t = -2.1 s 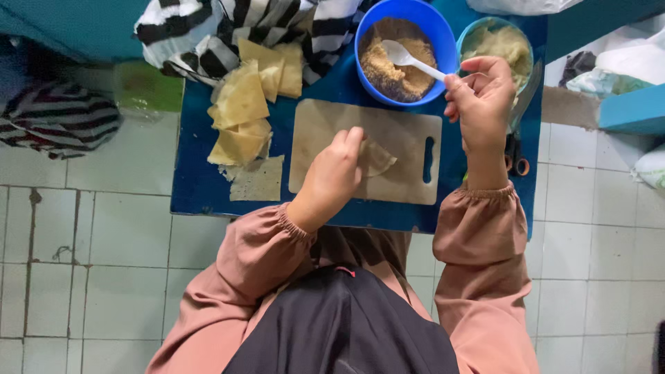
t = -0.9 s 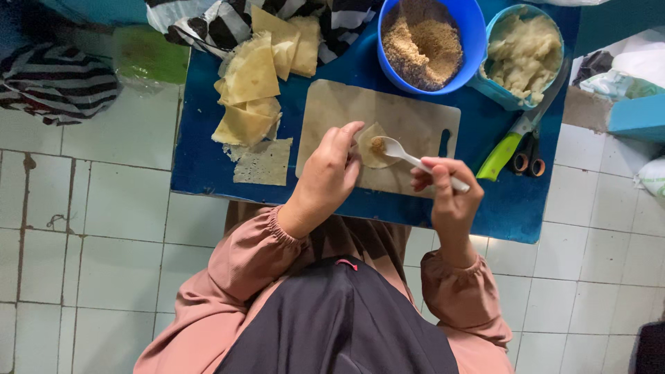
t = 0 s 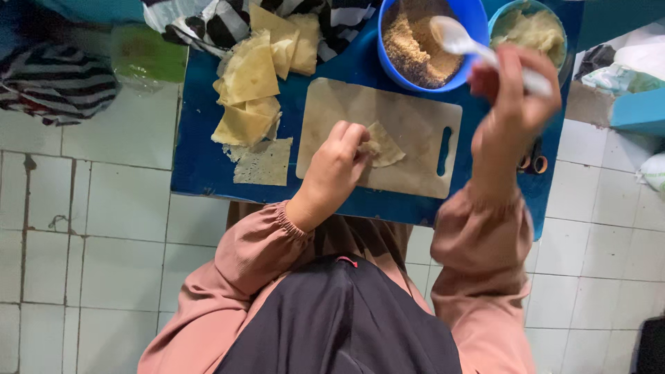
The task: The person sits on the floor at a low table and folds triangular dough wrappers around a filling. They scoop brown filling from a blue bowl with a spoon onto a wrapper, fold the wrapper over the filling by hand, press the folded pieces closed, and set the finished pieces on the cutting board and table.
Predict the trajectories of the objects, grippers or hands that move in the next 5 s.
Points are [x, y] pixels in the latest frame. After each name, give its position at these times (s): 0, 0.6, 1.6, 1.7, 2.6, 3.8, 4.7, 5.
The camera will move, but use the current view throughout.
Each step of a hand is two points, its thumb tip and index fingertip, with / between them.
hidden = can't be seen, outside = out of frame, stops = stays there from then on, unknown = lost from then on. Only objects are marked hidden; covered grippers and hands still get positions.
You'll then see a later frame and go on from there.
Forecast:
white plastic spoon: [484, 53] [451, 32] stops
thin dough wrapper: [382, 148] [379, 148] [378, 145] [377, 144] [378, 140] [380, 137] [374, 119] hidden
left hand: [365, 156]/[364, 140] [373, 158]/[367, 152] [360, 172]/[370, 155] [362, 167]/[367, 157] [363, 157]/[364, 151] [370, 143]/[371, 131] [317, 148]/[329, 103] [236, 143]/[221, 112]
right hand: [509, 60]/[503, 55] [391, 160]/[400, 157] [387, 159]/[388, 152] [387, 155]/[393, 150] [382, 164]/[384, 150] [382, 153]/[383, 140] [379, 127]/[378, 111] [576, 19]/[582, 14]

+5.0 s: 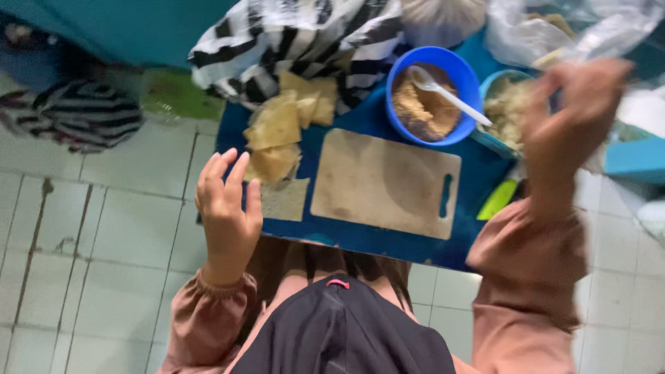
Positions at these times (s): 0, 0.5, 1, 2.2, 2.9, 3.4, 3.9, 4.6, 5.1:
bunch of dough wrappers: [274, 122] [275, 123] [338, 110] [356, 197] [331, 201] [336, 204] [352, 196] [361, 197] [349, 200]
thin dough wrapper: hidden hidden hidden hidden hidden [408, 216] [444, 186] stops
left hand: [257, 182]/[247, 155] [286, 177]/[286, 156] [293, 173]/[285, 146] [328, 188]/[345, 167] [339, 192]/[331, 175] [328, 187]/[324, 183] [335, 193]/[346, 181] [362, 197]/[356, 162] [340, 183]/[356, 190]
right hand: [554, 89]/[559, 86] [281, 123]/[301, 111] [349, 113]/[343, 108] [385, 199]/[380, 196] [353, 215]/[354, 206] [422, 214]/[421, 217] [365, 224]/[380, 212] [395, 202]/[387, 198] [400, 196]/[402, 195]

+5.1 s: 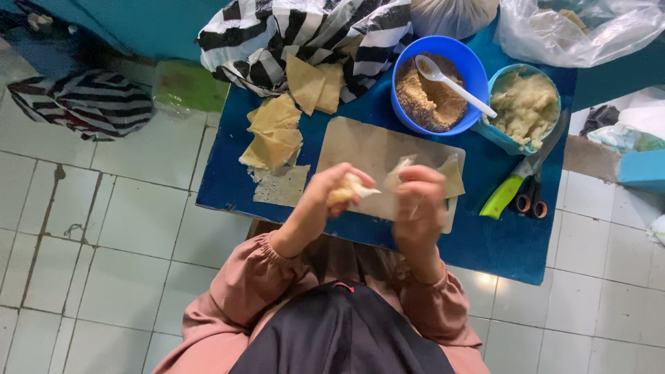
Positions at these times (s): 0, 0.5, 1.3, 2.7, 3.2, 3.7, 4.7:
bunch of dough wrappers: [350, 190] [363, 162] [340, 153] [337, 167] [331, 196] [357, 174] [330, 188]
thin dough wrapper: [400, 171] hidden hidden [352, 145] stops
left hand: [343, 173]/[358, 181] [362, 166]/[359, 167] [318, 154]/[334, 127] [296, 158]/[298, 154] [334, 176]/[353, 173] [350, 175]/[345, 169] [333, 164]/[344, 158]
right hand: [402, 188]/[404, 187] [381, 156]/[385, 137] [344, 165]/[358, 151] [396, 168]/[388, 161] [358, 192]/[358, 183] [372, 170]/[373, 167] [386, 166]/[390, 163]

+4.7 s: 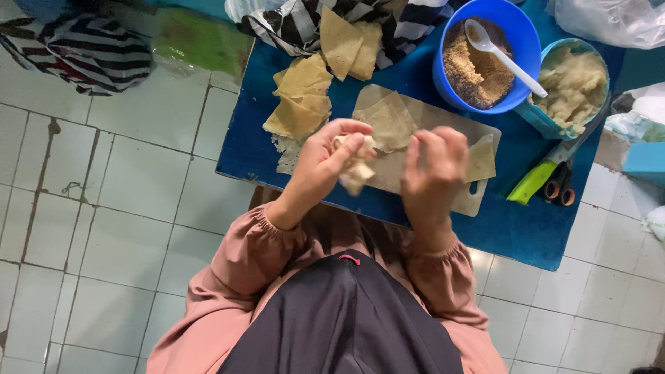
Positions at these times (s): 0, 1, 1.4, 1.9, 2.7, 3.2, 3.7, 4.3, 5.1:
bunch of dough wrappers: [354, 162] [466, 160] [442, 164] [404, 161] [405, 192] [444, 186] [438, 184] [425, 175] hidden
thin dough wrapper: hidden hidden hidden [514, 162] [515, 136] [515, 136] [515, 136] [501, 168] [417, 183]
crumpled dough wrapper piece: hidden [452, 130] [452, 130] [452, 130] [452, 130] [512, 132] [541, 151] stops
left hand: [361, 137]/[371, 131] [456, 176]/[457, 165] [436, 179]/[432, 175] [384, 154]/[380, 153] [399, 194]/[400, 178] [437, 186]/[443, 173] [430, 181]/[437, 169] [413, 190]/[414, 162] [406, 177]/[404, 173]
right hand: [416, 142]/[421, 139] [466, 181]/[463, 179] [449, 177]/[447, 175] [534, 166]/[535, 162] [408, 198]/[409, 187] [504, 142]/[504, 141] [513, 159]/[512, 151] [503, 181]/[508, 189] [426, 175]/[430, 170]

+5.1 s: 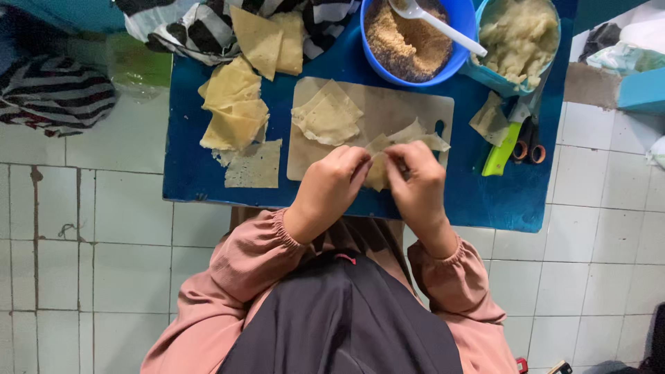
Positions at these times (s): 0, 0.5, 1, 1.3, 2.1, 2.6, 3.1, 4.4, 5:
white plastic spoon: [437, 23] [437, 23] [437, 23] [437, 23] [437, 23] [437, 23] [437, 23] [480, 31] [476, 38]
thin dough wrapper: [420, 135] [420, 135] [420, 135] [420, 135] [438, 117] [440, 123] stops
right hand: [389, 157]/[392, 151] [498, 108]/[508, 89] [475, 118]/[488, 107] [412, 170]/[412, 144] [418, 167]/[392, 135] [401, 169]/[384, 137] [503, 123]/[509, 57] [511, 36]/[508, 30] [520, 18]/[503, 28]

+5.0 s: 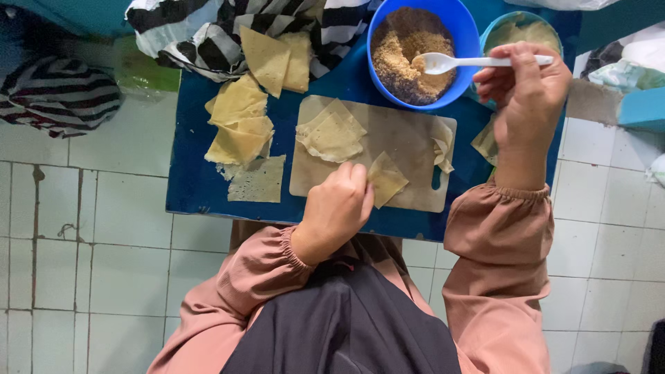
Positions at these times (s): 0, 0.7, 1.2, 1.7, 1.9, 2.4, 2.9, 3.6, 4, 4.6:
white plastic spoon: [480, 62] [432, 188] [417, 206] [473, 39] [435, 66] stops
left hand: [372, 185]/[360, 184] [367, 188]/[356, 184] [372, 188]/[365, 183] [374, 183]/[371, 181] [377, 184]/[372, 183] [371, 191]/[382, 183] [373, 188]/[379, 181] [371, 186]/[375, 179] [364, 192]/[371, 183] [377, 170]/[373, 165]
right hand: [523, 45]/[506, 53] [468, 188]/[452, 186] [432, 222]/[435, 214] [477, 42]/[499, 32] [420, 161]/[432, 162] [415, 180]/[419, 170] [397, 199]/[392, 183] [390, 198]/[390, 181] [389, 184]/[391, 179] [385, 188]/[387, 179]

